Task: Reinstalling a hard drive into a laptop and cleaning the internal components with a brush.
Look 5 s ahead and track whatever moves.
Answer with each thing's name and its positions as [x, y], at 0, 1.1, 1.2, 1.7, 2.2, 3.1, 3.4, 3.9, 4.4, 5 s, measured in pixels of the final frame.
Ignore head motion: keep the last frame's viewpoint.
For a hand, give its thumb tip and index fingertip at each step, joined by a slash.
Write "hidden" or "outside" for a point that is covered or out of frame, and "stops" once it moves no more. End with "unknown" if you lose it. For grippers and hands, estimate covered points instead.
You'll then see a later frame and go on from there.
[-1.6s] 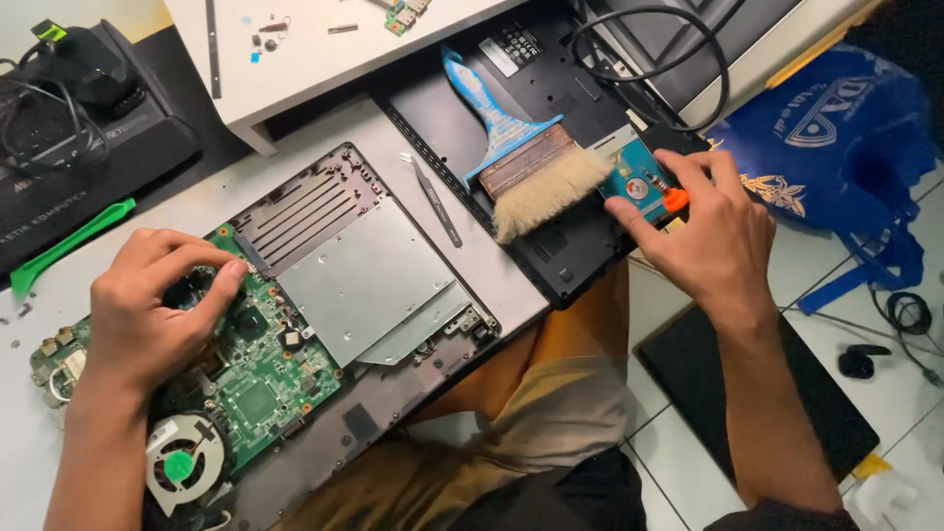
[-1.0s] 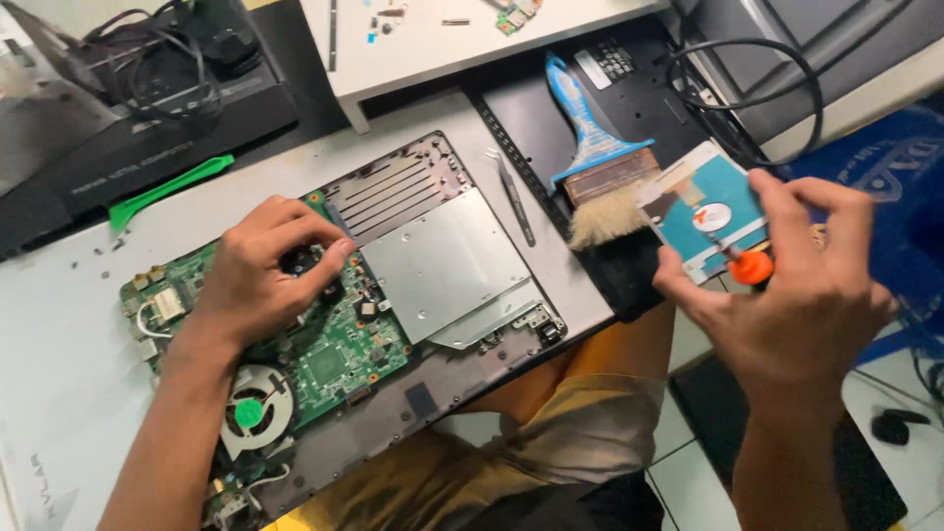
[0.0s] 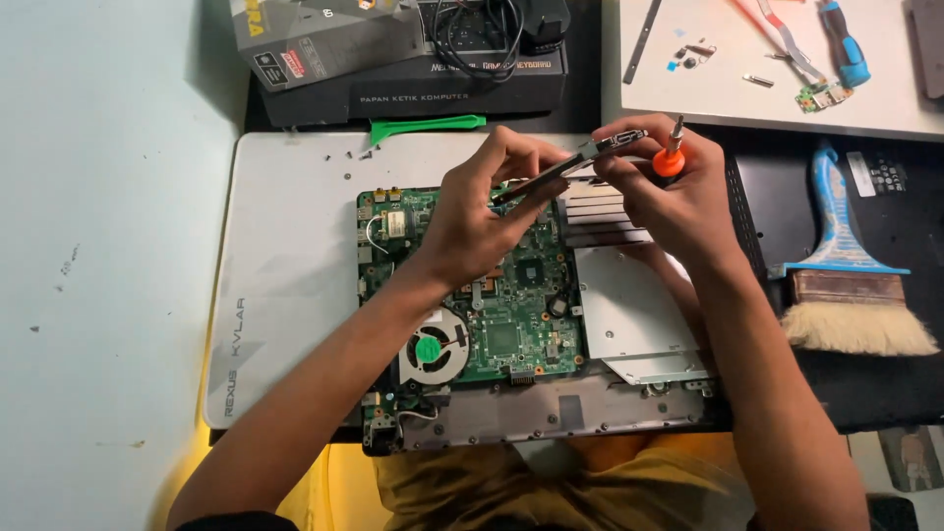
2.5-inch hard drive in metal caddy: [568, 167] [571, 155] [570, 160] [562, 193] [549, 167] [553, 191] [572, 168] [573, 201] [629, 185] [616, 204]
orange and black screwdriver: [670, 159] [687, 171] [688, 172] [672, 200] [671, 175] [634, 184] [669, 172] [632, 216] [700, 176] [672, 190]
left hand: [565, 184]/[534, 178] [561, 170]/[546, 137] [560, 180]/[548, 141] [578, 284]/[578, 176] [553, 201]/[591, 175] [548, 175]/[588, 170] [547, 145]/[573, 184] [559, 199]/[573, 186] [517, 191]/[550, 174] [545, 211]/[554, 185]
right hand: [601, 165]/[602, 133] [612, 174]/[616, 160] [613, 174]/[622, 160] [582, 216]/[599, 196] [603, 163]/[623, 154] [586, 185]/[595, 212] [605, 164]/[606, 175] [606, 273]/[562, 193] [646, 240]/[642, 150] [637, 252]/[619, 163]

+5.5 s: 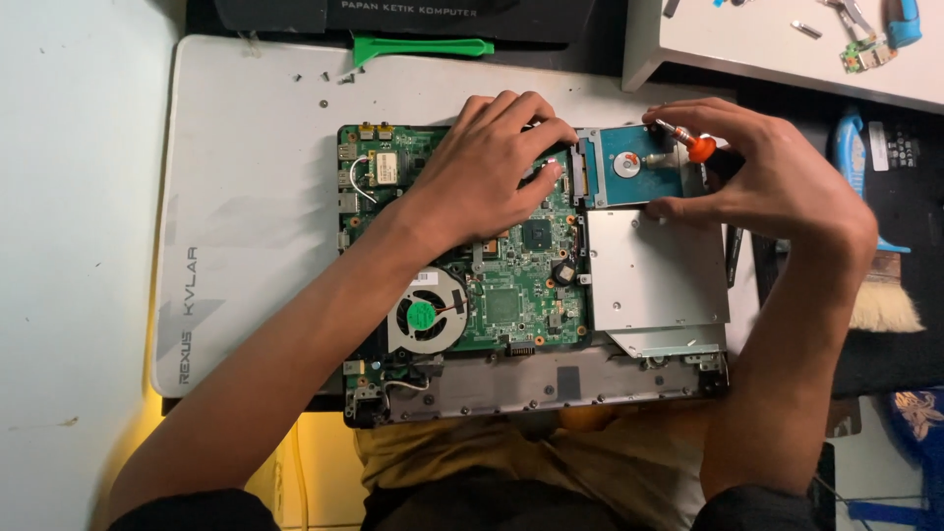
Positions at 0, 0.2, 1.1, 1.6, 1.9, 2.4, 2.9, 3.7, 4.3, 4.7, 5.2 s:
2.5-inch hard drive in metal caddy: [636, 165] [636, 167] [660, 186] [646, 198] [647, 195] [647, 165] [638, 172] [654, 144] [609, 164] [624, 154] [613, 163]
orange and black screwdriver: [701, 148] [702, 146] [720, 162] [712, 169] [707, 169] [714, 143] [695, 150] [783, 144] [682, 176] [726, 153] [715, 134]
left hand: [557, 170]/[570, 141] [557, 170]/[570, 141] [560, 174]/[571, 144] [560, 175]/[572, 143] [561, 173]/[571, 142] [560, 176]/[573, 142] [559, 175]/[571, 144] [611, 229]/[607, 124] [597, 223]/[599, 115] [601, 220]/[614, 97] [594, 222]/[611, 103]
right hand: [655, 217]/[647, 117] [654, 219]/[647, 120] [696, 220]/[675, 132] [674, 250]/[673, 153] [674, 252]/[684, 174] [669, 220]/[675, 124] [656, 203]/[661, 133] [687, 159]/[721, 143] [635, 220]/[649, 165] [654, 217]/[680, 91] [642, 226]/[664, 87]

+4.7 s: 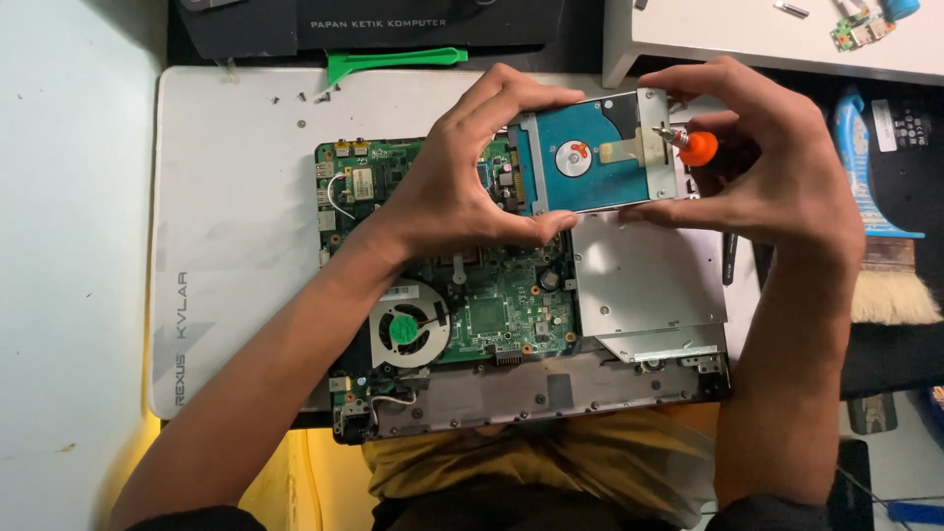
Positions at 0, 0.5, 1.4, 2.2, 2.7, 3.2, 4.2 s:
2.5-inch hard drive in metal caddy: [593, 155] [585, 165] [626, 160] [620, 171] stops
orange and black screwdriver: [698, 148] [685, 129] [676, 141] [685, 140] [677, 147] [661, 146] [678, 129]
left hand: [573, 224]/[575, 99] [573, 225]/[576, 105] [553, 204]/[562, 141] [552, 207]/[558, 139] [554, 203]/[561, 131] [559, 149]/[576, 142] [569, 151]/[574, 141]
right hand: [630, 217]/[646, 87] [620, 227]/[628, 84] [644, 214]/[641, 122] [637, 158]/[664, 132] [639, 157]/[669, 139] [640, 151]/[675, 151] [643, 141]/[670, 141]

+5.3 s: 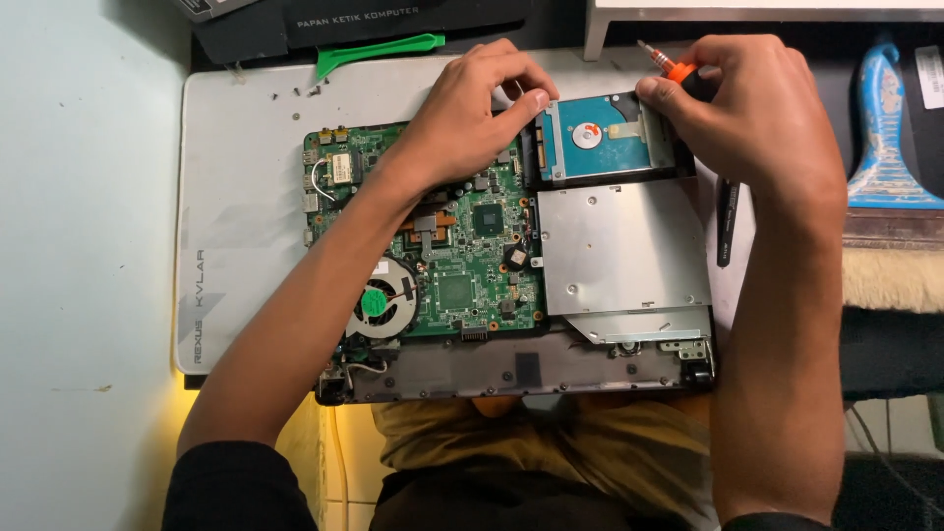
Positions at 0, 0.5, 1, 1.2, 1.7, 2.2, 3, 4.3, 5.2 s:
orange and black screwdriver: [680, 74] [673, 75] [665, 79] [664, 79] [654, 90] [724, 66] [696, 66] [636, 98] [619, 114]
left hand: [547, 93]/[550, 102] [539, 104]/[550, 101] [538, 102]/[549, 101] [538, 102]/[549, 102] [495, 97]/[534, 103] [517, 117]/[530, 105] [531, 101]/[539, 90] [570, 196]/[564, 85] [525, 125]/[536, 95]
right hand: [645, 84]/[657, 86] [637, 85]/[652, 81] [629, 92]/[651, 97] [629, 91]/[652, 98] [626, 105]/[649, 101] [709, 82]/[694, 67] [644, 99]/[676, 74] [586, 182]/[580, 72] [586, 182]/[581, 89]

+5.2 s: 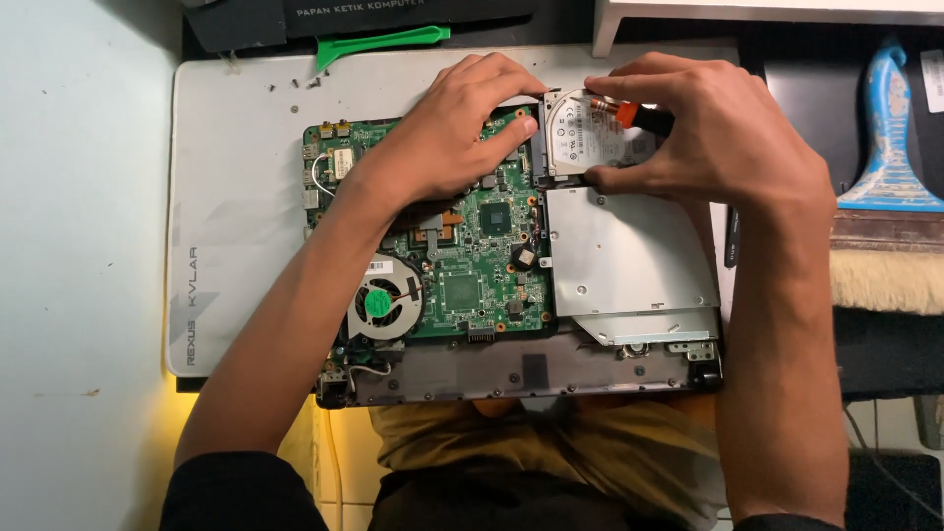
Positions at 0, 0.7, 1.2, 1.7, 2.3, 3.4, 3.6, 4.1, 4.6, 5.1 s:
orange and black screwdriver: [628, 114] [652, 108] [680, 84] [674, 85] [678, 100] [669, 99] [673, 97] [674, 99] [664, 100] [666, 104]
left hand: [531, 123]/[543, 93] [535, 125]/[537, 108] [533, 120]/[539, 108] [536, 125]/[542, 92] [544, 132]/[546, 108] [547, 116]/[540, 110] [549, 113]/[540, 110] [554, 108]/[547, 105] [549, 103]/[543, 104] [543, 99]/[540, 108]
right hand: [593, 182]/[589, 87] [613, 135]/[604, 86] [645, 98]/[664, 101] [624, 103]/[658, 103] [620, 138]/[667, 95] [608, 160]/[654, 87] [615, 157]/[661, 90] [619, 145]/[661, 90] [614, 145]/[654, 92] [620, 132]/[653, 98]

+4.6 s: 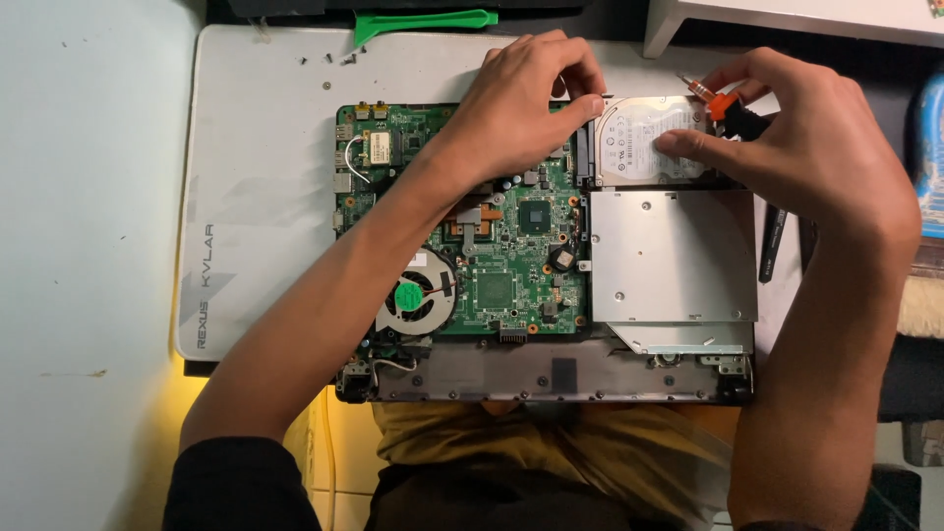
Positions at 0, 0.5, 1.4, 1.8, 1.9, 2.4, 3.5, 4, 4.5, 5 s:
2.5-inch hard drive in metal caddy: [653, 140] [651, 141] [656, 138] [655, 139] [656, 139] [657, 139] [694, 96] [699, 91] [695, 119] [662, 125]
orange and black screwdriver: [720, 106] [720, 111] [729, 89] [725, 89] [726, 90] [785, 94] [812, 74] [821, 68] [751, 103] [714, 109]
left hand: [600, 100]/[594, 100] [594, 96]/[589, 104] [598, 90]/[584, 102] [599, 88]/[585, 99] [598, 92]/[588, 100] [584, 98]/[579, 96] [628, 107]/[632, 82] [614, 77]/[637, 51] [634, 154]/[632, 130] [569, 119]/[593, 101]
right hand: [664, 149]/[707, 97] [670, 136]/[706, 103] [684, 103]/[701, 87] [683, 98]/[706, 101] [681, 99]/[709, 100] [752, 104]/[771, 135] [757, 91]/[767, 101] [772, 73]/[780, 61] [688, 198]/[707, 77] [684, 181]/[672, 82]

